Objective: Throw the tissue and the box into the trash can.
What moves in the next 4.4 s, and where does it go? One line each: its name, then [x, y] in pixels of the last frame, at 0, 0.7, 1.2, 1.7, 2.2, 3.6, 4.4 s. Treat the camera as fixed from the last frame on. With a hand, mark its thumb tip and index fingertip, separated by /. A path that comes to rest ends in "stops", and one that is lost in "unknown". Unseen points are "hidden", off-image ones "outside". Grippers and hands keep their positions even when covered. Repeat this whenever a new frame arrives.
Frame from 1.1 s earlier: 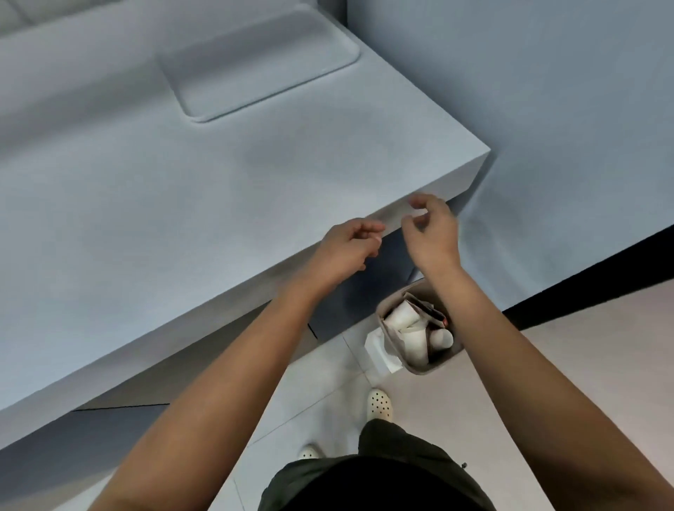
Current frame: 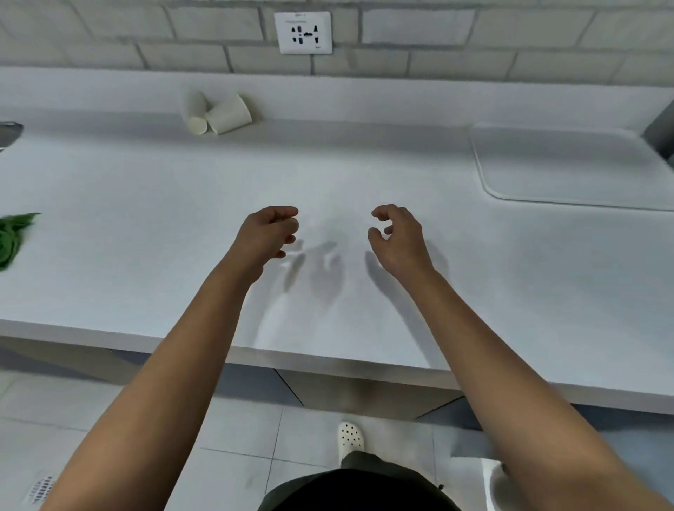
white paper cup: [195, 112] [195, 112] [186, 101] [201, 111] [215, 109] outside [592, 501]
white paper cup: [230, 115] [230, 115] [230, 115] [233, 117] [266, 132] outside outside
left hand: [294, 218]/[300, 206] [238, 159]/[237, 155] [191, 106]/[178, 107] [210, 103]/[188, 106] [224, 103]/[211, 105] outside/[670, 465] outside/[569, 472]
right hand: [373, 229]/[371, 213] [302, 170]/[296, 158] [242, 124]/[232, 99] [242, 117]/[226, 96] [277, 142]/[271, 112] outside outside

